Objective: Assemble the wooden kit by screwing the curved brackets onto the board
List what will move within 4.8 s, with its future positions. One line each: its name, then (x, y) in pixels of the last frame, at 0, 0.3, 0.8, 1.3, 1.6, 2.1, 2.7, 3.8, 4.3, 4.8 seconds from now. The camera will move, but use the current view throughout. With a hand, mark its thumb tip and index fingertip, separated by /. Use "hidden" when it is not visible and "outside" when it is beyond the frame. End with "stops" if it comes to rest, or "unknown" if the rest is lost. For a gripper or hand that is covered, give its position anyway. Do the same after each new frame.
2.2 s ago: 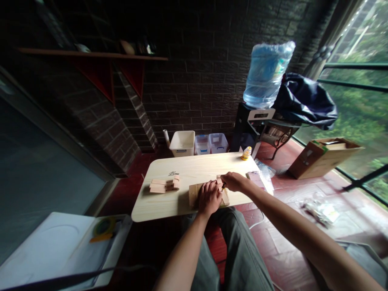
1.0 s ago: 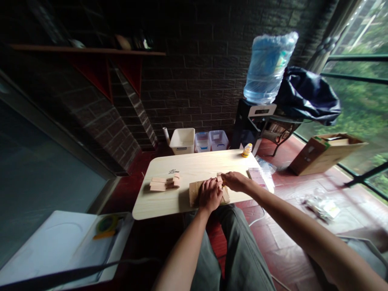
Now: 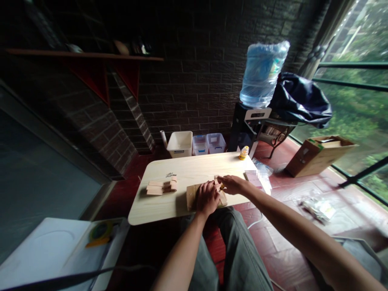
yellow and black screwdriver: (221, 186) (220, 184) (219, 185) (220, 186) (220, 185) (220, 186) (221, 186) (220, 184) (224, 188) (235, 185)
right hand: (223, 186)/(218, 183) (223, 185)/(220, 182) (221, 188)/(217, 183) (220, 187)/(220, 182) (222, 186)/(218, 184) (222, 188)/(221, 182) (221, 186)/(222, 182) (220, 186)/(221, 182) (223, 187)/(228, 185) (239, 189)/(235, 188)

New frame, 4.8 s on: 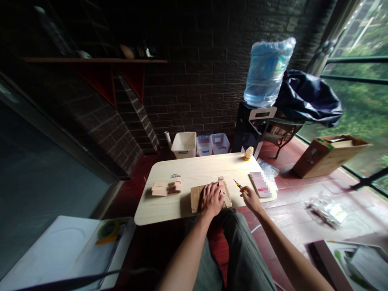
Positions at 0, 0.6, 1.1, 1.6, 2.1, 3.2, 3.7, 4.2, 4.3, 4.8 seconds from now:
joined wooden bracket assembly: (224, 189) (224, 189) (224, 189) (223, 187) (223, 189) (212, 181) stops
curved wooden bracket: (167, 184) (167, 184) (167, 184) (167, 184) (167, 184) (167, 184) (167, 184) (166, 184) (166, 184) (163, 171)
left hand: (220, 195)/(224, 187) (221, 194)/(225, 186) (221, 189)/(224, 183) (223, 189)/(223, 183) (223, 189)/(223, 186) (202, 207)/(199, 208) (171, 177)/(172, 178) (160, 179)/(157, 181) (160, 181)/(159, 183) (151, 169)/(151, 170)
right hand: (244, 191)/(239, 191) (237, 196)/(236, 187) (239, 199)/(238, 190) (241, 201)/(239, 193) (243, 202)/(241, 194) (222, 218)/(225, 200) (222, 218)/(223, 200) (221, 209)/(221, 193) (221, 210)/(221, 193) (222, 213)/(222, 196)

